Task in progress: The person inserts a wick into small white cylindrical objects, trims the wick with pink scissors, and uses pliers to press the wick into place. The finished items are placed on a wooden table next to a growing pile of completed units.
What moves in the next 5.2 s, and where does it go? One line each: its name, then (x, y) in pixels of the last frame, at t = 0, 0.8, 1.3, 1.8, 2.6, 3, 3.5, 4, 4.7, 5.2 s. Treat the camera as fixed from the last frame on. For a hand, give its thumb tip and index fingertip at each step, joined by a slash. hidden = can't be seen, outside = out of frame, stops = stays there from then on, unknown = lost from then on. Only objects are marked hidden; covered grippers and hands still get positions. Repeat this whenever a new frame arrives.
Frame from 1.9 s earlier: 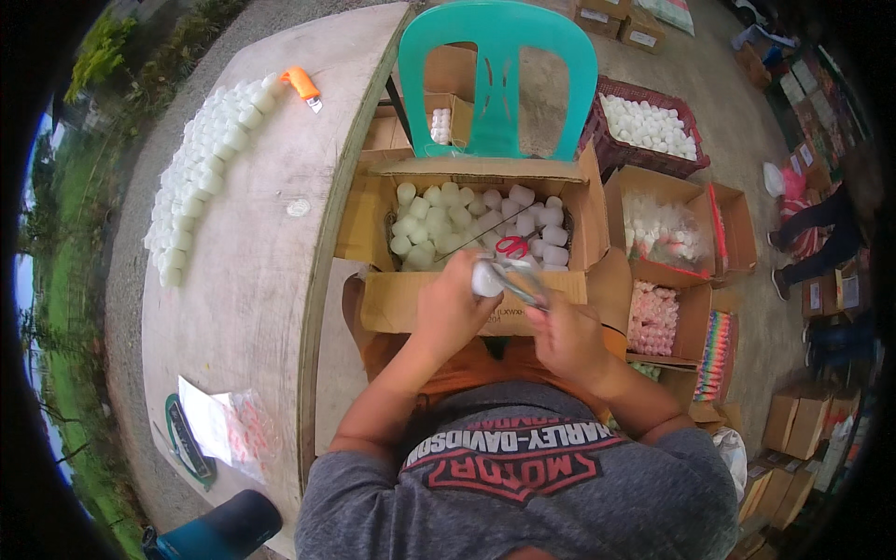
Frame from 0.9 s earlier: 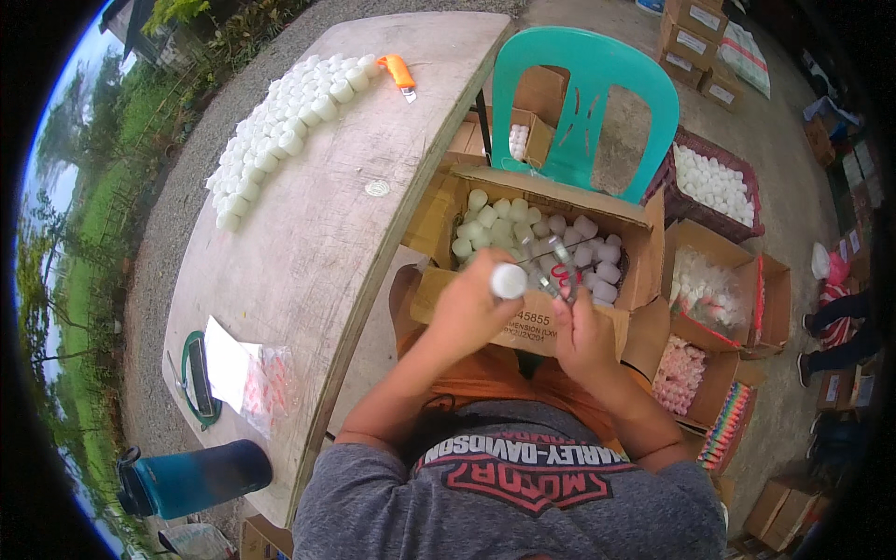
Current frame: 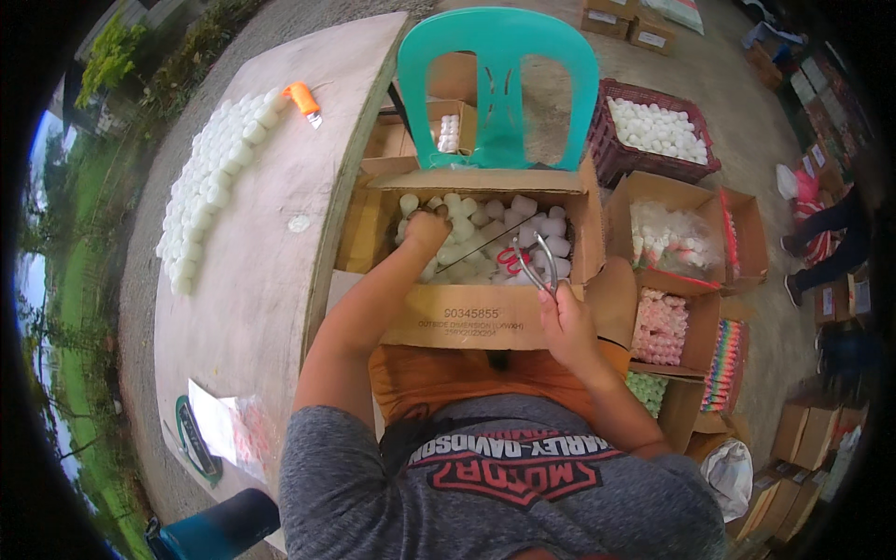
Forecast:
metal pliers: (539, 266) (547, 272) (570, 261) (568, 279) (504, 287) (513, 276) (521, 277) (341, 222) (317, 199) (338, 265)
small white candle: hidden hidden (491, 317) (492, 329) hidden hidden hidden (296, 231) (264, 254) (249, 256)
small white candle: hidden hidden (506, 275) (491, 302) (493, 283) (493, 274) (487, 276) (325, 257) (279, 237) (279, 237)
left hand: (436, 231)/(438, 227) (451, 244)/(451, 222) (488, 289)/(516, 290) (507, 303)/(513, 294) (490, 304)/(479, 274) (495, 291)/(480, 261) (486, 292)/(473, 261) (334, 271)/(296, 224) (273, 260)/(231, 241) (253, 253)/(227, 239)
right hand: (541, 294)/(550, 302) (540, 298)/(548, 300) (504, 300)/(536, 266) (519, 309)/(538, 286) (514, 324)/(525, 313) (522, 310)/(530, 308) (511, 296)/(526, 287) (330, 247)/(342, 241) (305, 250)/(323, 221) (328, 549)/outside

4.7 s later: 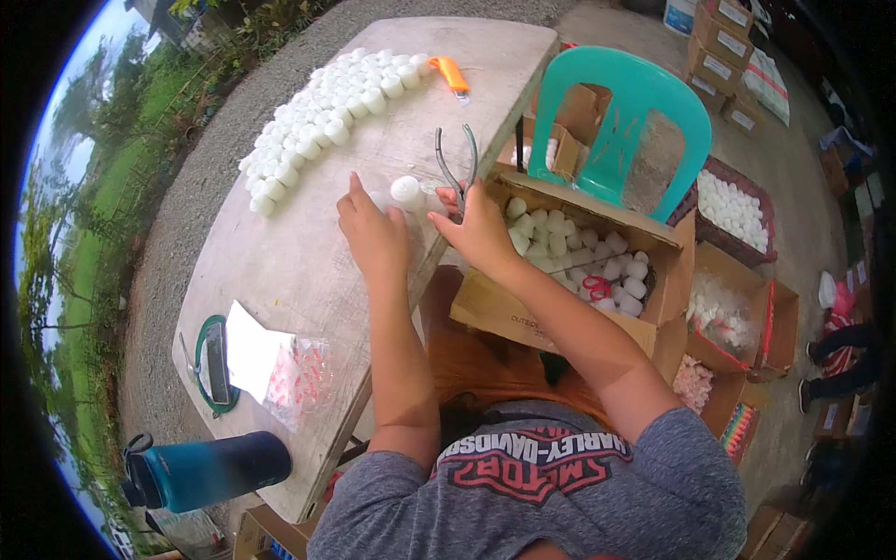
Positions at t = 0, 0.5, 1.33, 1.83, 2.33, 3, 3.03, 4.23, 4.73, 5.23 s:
metal pliers: (459, 171) (486, 236) (563, 457) (668, 308) (610, 305) (599, 319) (621, 344) (626, 292) (621, 282) (622, 322)
small white candle: hidden hidden hidden (573, 291) (578, 302) (570, 312) (571, 313) hidden (560, 297) (571, 312)
small white candle: hidden hidden hidden hidden hidden hidden hidden (573, 269) (594, 283) (606, 292)
left hand: (388, 212)/(352, 178) (369, 198)/(345, 175) (506, 249)/(511, 227) (574, 306)/(581, 278) (591, 314)/(586, 287) (583, 319)/(579, 293) (584, 318)/(579, 293) (556, 282)/(559, 259) (590, 304)/(588, 268) (583, 304)/(591, 270)
right hand: (431, 213)/(456, 193) (494, 512)/(460, 529) (579, 442)/(548, 461) (649, 319)/(652, 318) (605, 340)/(616, 332) (600, 343)/(608, 342) (597, 343)/(606, 341) (609, 311)/(630, 295) (612, 310)/(620, 300) (617, 337)/(629, 331)

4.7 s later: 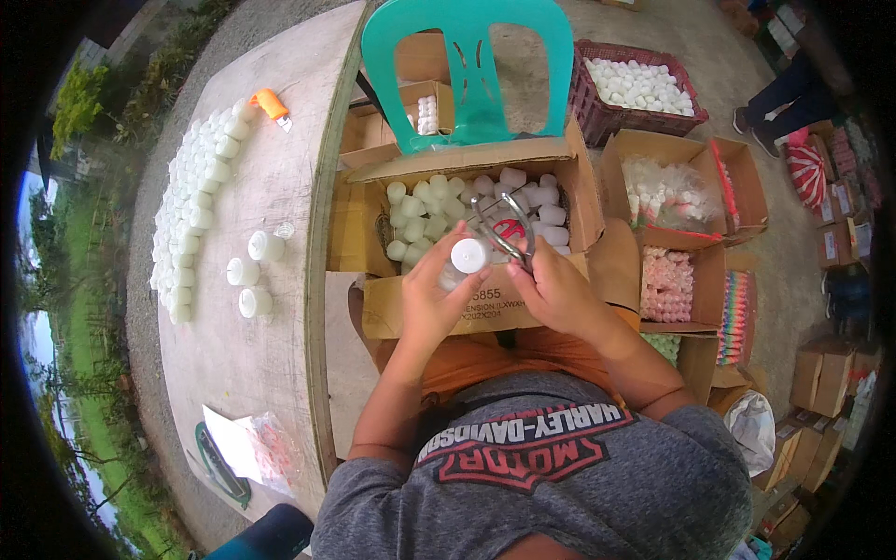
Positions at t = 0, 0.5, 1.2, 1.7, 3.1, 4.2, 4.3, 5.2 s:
metal pliers: (510, 235) (522, 284) (491, 261) (401, 218) (544, 237) (489, 258) (560, 299) (528, 232)
small white candle: (451, 279) (466, 291) (457, 291) (343, 317) (257, 286) stops
small white candle: (469, 256) (483, 263) (471, 264) (372, 288) (274, 268) stops
small white candle: hidden hidden hidden hidden hidden (471, 266) (471, 270) (434, 245)
left hand: (487, 272)/(467, 236) (479, 275)/(465, 240) (471, 282)/(458, 245) (365, 316)/(310, 285) (457, 213)/(460, 198) (488, 267)/(471, 249) (488, 268)/(471, 250) (447, 242)/(435, 235)
right hand: (510, 271)/(517, 253) (522, 303)/(535, 290) (500, 294)/(506, 274) (377, 282)/(388, 244) (529, 262)/(536, 257) (509, 299)/(519, 286) (510, 303)/(520, 291) (519, 258)/(528, 249)

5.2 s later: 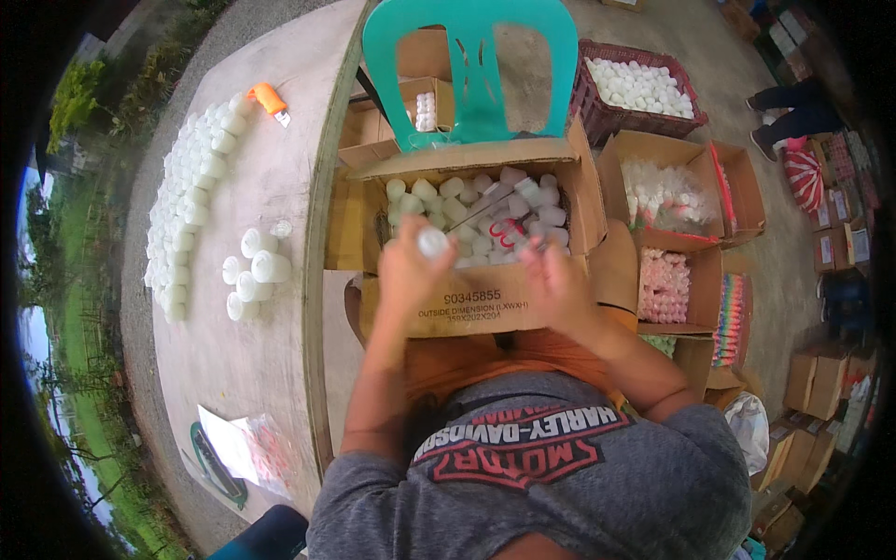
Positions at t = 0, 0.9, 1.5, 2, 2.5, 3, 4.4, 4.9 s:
metal pliers: (529, 232) (543, 205) (514, 238) (524, 258) (536, 282) (485, 256) (494, 250) (502, 237)
small white candle: hidden (462, 208) (490, 245) (487, 257) (486, 262) (472, 262) hidden hidden
left hand: (446, 241)/(433, 234) (478, 215)/(466, 195) (499, 257)/(481, 231) (493, 269)/(475, 242) (485, 268)/(469, 243) (482, 275)/(464, 248) (423, 211)/(394, 190) (441, 229)/(418, 212)
right hand: (520, 259)/(528, 250) (547, 241)/(555, 235) (528, 275)/(539, 267) (520, 283)/(532, 264) (521, 291)/(532, 277) (503, 287)/(515, 273) (506, 269)/(519, 263) (500, 263)/(511, 247)

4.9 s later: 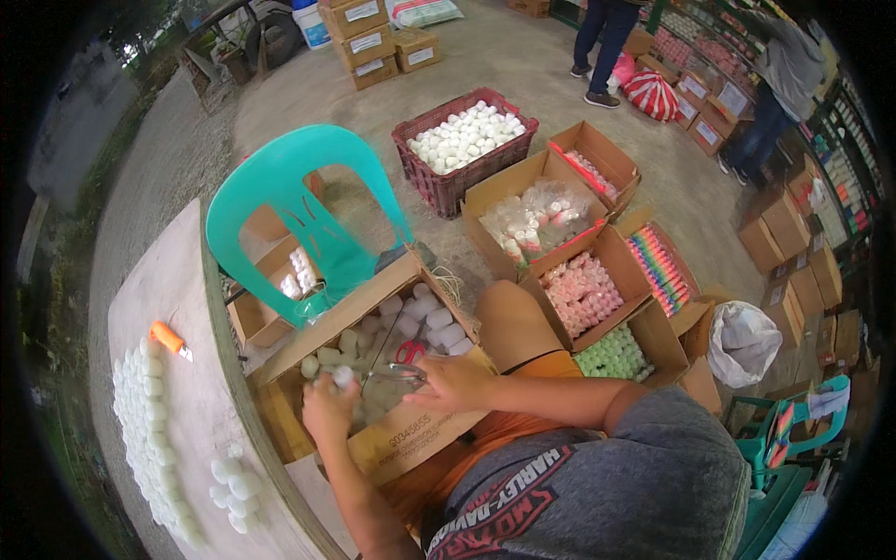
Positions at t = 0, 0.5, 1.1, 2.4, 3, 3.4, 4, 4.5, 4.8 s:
metal pliers: (400, 372) (408, 393) (407, 369) (501, 427) (424, 439) (518, 411) (409, 439) (404, 430) (359, 427)
small white candle: hidden (405, 447) (417, 463) (368, 425) (365, 426) (365, 434) (361, 426) (361, 438) (356, 459)
small white candle: (343, 377) (403, 422) (416, 439) (404, 456) (402, 458) (403, 461) (396, 460) (391, 469) (385, 496)
left hand: (356, 385)/(331, 379) (381, 416)/(401, 403) (397, 428)/(410, 405) (416, 431)/(391, 431) (411, 434)/(390, 433) (410, 434)/(387, 436) (411, 436)/(388, 436) (413, 446)/(387, 446) (385, 469)/(372, 465)
right hand: (410, 394)/(413, 375) (402, 424)/(397, 385) (406, 414)/(408, 388) (454, 452)/(454, 430) (456, 454)/(461, 437) (454, 451)/(459, 439) (439, 455)/(442, 439) (424, 451)/(429, 431) (388, 476)/(386, 445)

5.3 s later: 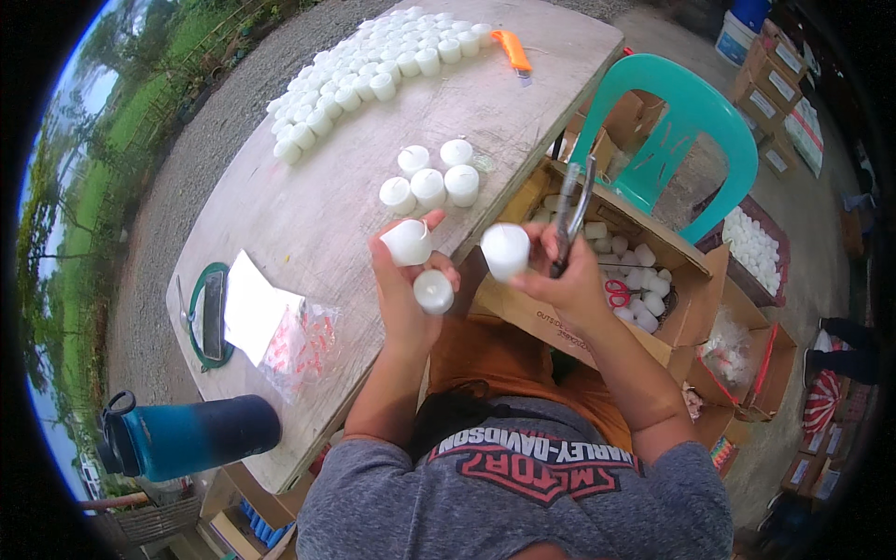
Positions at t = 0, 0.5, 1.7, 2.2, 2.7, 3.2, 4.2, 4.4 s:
metal pliers: (570, 221) (485, 195) (509, 239) (522, 185) (522, 171) (519, 156) (605, 332) (601, 351)
small white candle: (398, 195) (398, 195) (398, 195) (398, 195) (399, 183) (401, 171) hidden hidden
small white candle: (428, 188) (428, 188) (428, 188) (428, 188) (428, 188) (429, 161) hidden hidden
small white candle: (434, 291) (423, 285) (460, 267) (485, 210) (493, 186) (483, 177) hidden hidden
small white candle: (407, 242) (405, 226) (406, 216) (409, 214) (413, 206) (419, 188) hidden hidden
small white candle: (505, 251) (447, 205) (447, 205) (447, 205) (448, 202) (450, 184) hidden hidden
left hand: (382, 244)/(410, 226) (383, 230)/(404, 215) (400, 217)/(376, 202) (447, 231)/(407, 185) (455, 222)/(414, 180) (459, 205)/(418, 165) (561, 250)/(558, 245) (557, 248)/(557, 235)
right hand: (512, 284)/(543, 252) (450, 231)/(482, 207) (455, 282)/(476, 256) (494, 189)/(498, 193) (490, 189)/(519, 185) (493, 172)/(511, 184) (619, 407)/(608, 389) (601, 391)/(598, 379)

